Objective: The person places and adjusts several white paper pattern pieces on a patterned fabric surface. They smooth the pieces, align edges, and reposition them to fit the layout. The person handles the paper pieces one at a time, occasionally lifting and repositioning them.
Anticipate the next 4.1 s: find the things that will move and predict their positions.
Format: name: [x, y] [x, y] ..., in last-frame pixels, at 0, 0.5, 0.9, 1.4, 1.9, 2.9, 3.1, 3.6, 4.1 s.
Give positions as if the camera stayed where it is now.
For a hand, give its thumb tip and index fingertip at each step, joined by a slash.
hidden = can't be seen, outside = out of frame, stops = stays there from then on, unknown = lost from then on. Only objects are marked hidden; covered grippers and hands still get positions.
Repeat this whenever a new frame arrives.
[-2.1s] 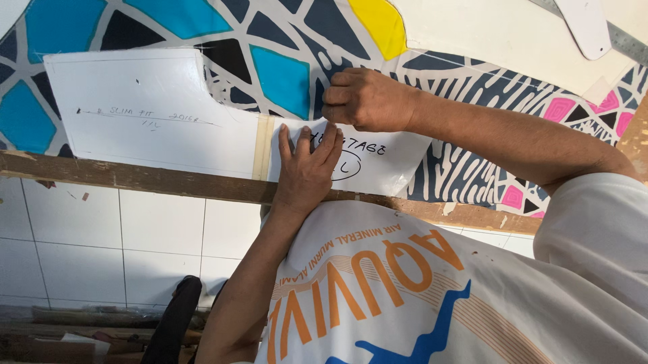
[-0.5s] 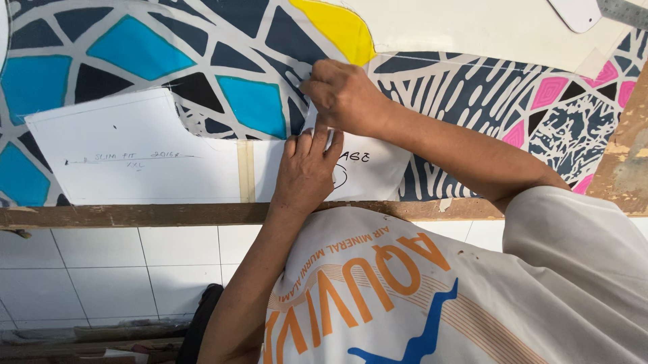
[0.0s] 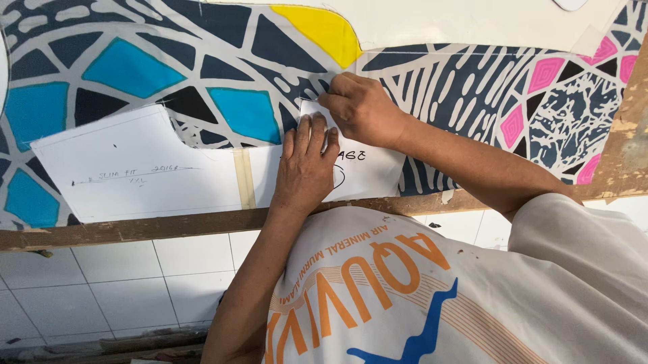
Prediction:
white paper pattern piece with tape, marked HERITAGE XXL: [227, 178] [226, 180] [230, 174] [234, 170] [240, 177] [222, 176] [224, 176] [224, 177] [249, 162]
small white tailor's chalk: hidden hidden hidden hidden [429, 135] hidden hidden [402, 171] [404, 169]
left hand: [326, 154]/[331, 131] [323, 161]/[342, 132] [341, 155]/[355, 131] [361, 153]/[381, 135] [359, 154]/[376, 136] [367, 173]/[374, 132] [371, 173]/[374, 129] [373, 175]/[373, 127] [281, 174]/[270, 141]
right hand: [331, 109]/[322, 100] [399, 137]/[390, 126] [399, 123]/[390, 115] [382, 129]/[381, 113] [435, 143]/[434, 136] [381, 165]/[384, 163] [385, 212]/[381, 206] [402, 176]/[403, 171] [407, 169]/[408, 173]

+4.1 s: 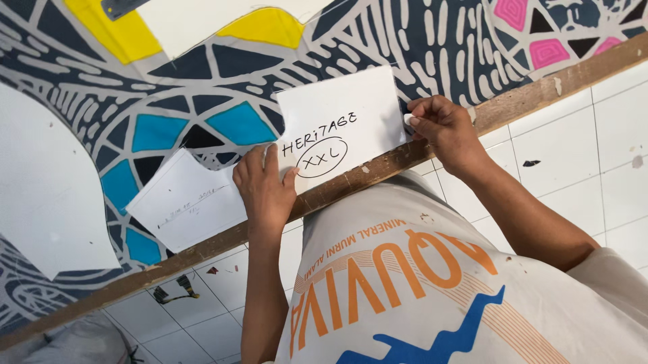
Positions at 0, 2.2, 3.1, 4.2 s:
small white tailor's chalk: [409, 119] hidden hidden outside
left hand: [297, 170]/[275, 146] [262, 188]/[258, 176] [254, 189]/[250, 175] [137, 171]/[117, 157]
right hand: [413, 117]/[414, 121] outside unknown

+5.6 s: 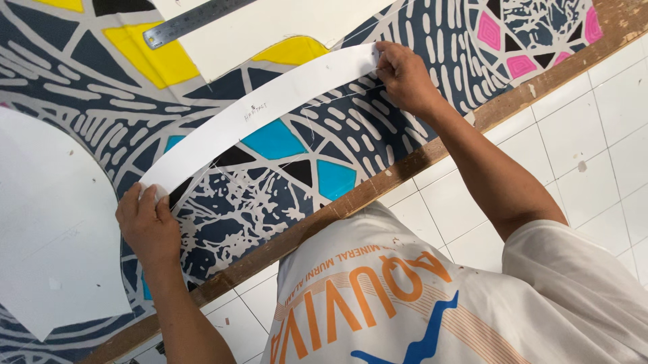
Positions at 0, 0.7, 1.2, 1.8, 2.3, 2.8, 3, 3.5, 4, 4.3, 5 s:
small white tailor's chalk: [377, 58] [378, 54] [379, 56] [381, 62] [386, 57] [388, 60] [386, 62] [379, 63] [379, 69] [379, 72] [380, 81]
left hand: [163, 201]/[155, 189] [162, 203]/[155, 190] [160, 202]/[153, 191] [195, 203]/[183, 192] [177, 217]/[164, 203] [171, 218]/[158, 204] [171, 222]/[158, 203] [169, 216]/[160, 201] [168, 207]/[158, 193] [168, 204]/[160, 193] [147, 222]/[151, 206]
right hand: [380, 69]/[382, 73] [380, 66]/[382, 68] [380, 65]/[383, 66] [384, 64]/[387, 64] [389, 58]/[385, 48] [390, 62]/[391, 59] [390, 63]/[393, 60] [386, 71]/[389, 72] [380, 84]/[381, 85] [383, 83]/[383, 83] [386, 77]/[387, 82]

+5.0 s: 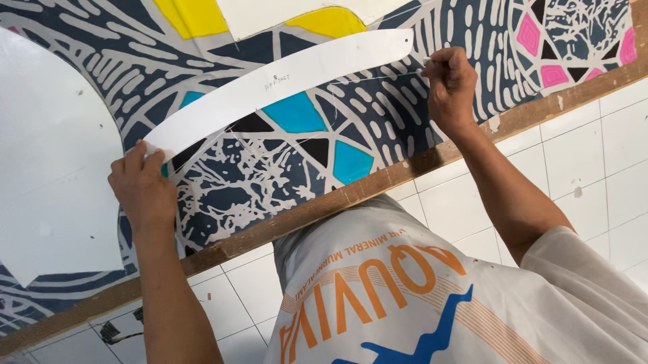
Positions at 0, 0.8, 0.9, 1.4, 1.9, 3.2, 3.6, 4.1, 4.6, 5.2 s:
small white tailor's chalk: [426, 65] [195, 164] [184, 162] hidden hidden hidden hidden hidden hidden hidden
left hand: [157, 171]/[164, 155] [172, 121]/[182, 107] [183, 128]/[191, 112] [199, 130]/[201, 121] [203, 128]/[205, 118] [170, 132]/[197, 116] [170, 135]/[185, 125] [203, 131]/[216, 109] [199, 140]/[225, 114] [293, 98]/[298, 78]
right hand: [433, 62]/[434, 67] [204, 168]/[198, 163] [190, 164]/[186, 160] [173, 158]/[168, 152] [171, 160]/[162, 155] [223, 143]/[214, 138] [243, 119]/[230, 118] [235, 136]/[219, 131] [323, 93]/[315, 89] [327, 100]/[318, 94]

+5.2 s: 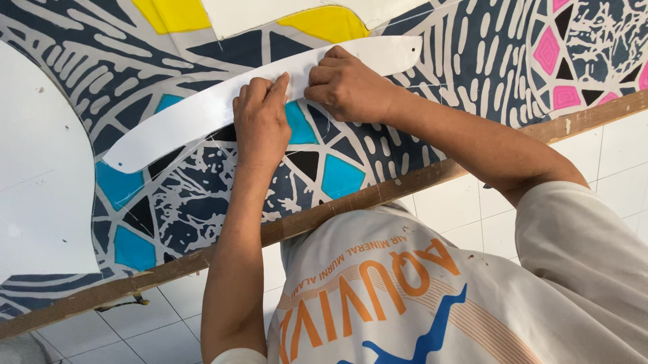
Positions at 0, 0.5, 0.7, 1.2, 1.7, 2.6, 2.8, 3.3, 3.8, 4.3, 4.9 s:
long curved white paper collar pattern: [269, 81] [266, 84] [264, 84] [265, 99] [260, 100] [238, 105] [239, 103] [242, 108] [247, 97] stops
left hand: [281, 101]/[287, 79] [286, 103]/[303, 83] [287, 105]/[302, 83] [341, 92]/[341, 77] [348, 89]/[342, 79] [376, 87]/[327, 75] [377, 89]/[328, 75] [381, 95]/[331, 83] [312, 105]/[269, 98] [270, 118]/[224, 121] [274, 113]/[228, 115]
right hand: [320, 103]/[309, 97] [364, 81]/[361, 84] [386, 77]/[382, 76] [373, 93]/[361, 88] [419, 81]/[415, 80] [411, 81]/[407, 78] [414, 75]/[410, 70] [445, 24]/[432, 19] [425, 100]/[416, 95] [421, 95]/[417, 92] [428, 95]/[421, 94]

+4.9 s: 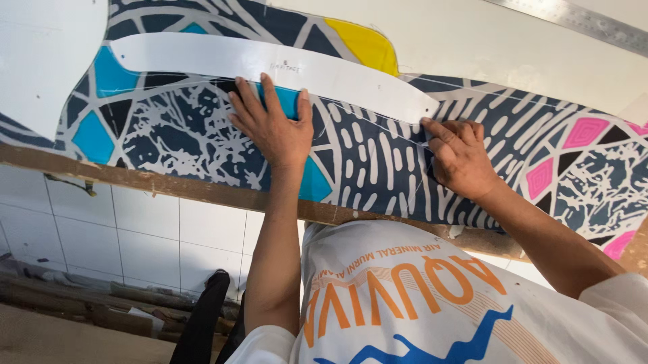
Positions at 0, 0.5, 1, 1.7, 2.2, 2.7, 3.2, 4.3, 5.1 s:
long curved white paper collar pattern: [286, 68] [290, 67] [290, 61] [291, 66] [290, 75] [275, 89] [283, 95] [276, 82] [286, 89]
left hand: [303, 97]/[263, 77] [310, 94]/[269, 76] [310, 94]/[268, 75] [293, 95]/[251, 75] [232, 83]/[188, 69] [237, 85]/[193, 71] [252, 90]/[194, 73] [327, 103]/[305, 81] [343, 115]/[332, 98]
right hand: [439, 150]/[434, 145] [445, 148]/[442, 141] [443, 140]/[443, 138] [443, 137]/[442, 136] [284, 63]/[281, 58] [161, 58]/[150, 53] [180, 70]/[182, 62] [293, 77]/[288, 66] [390, 90]/[382, 80]

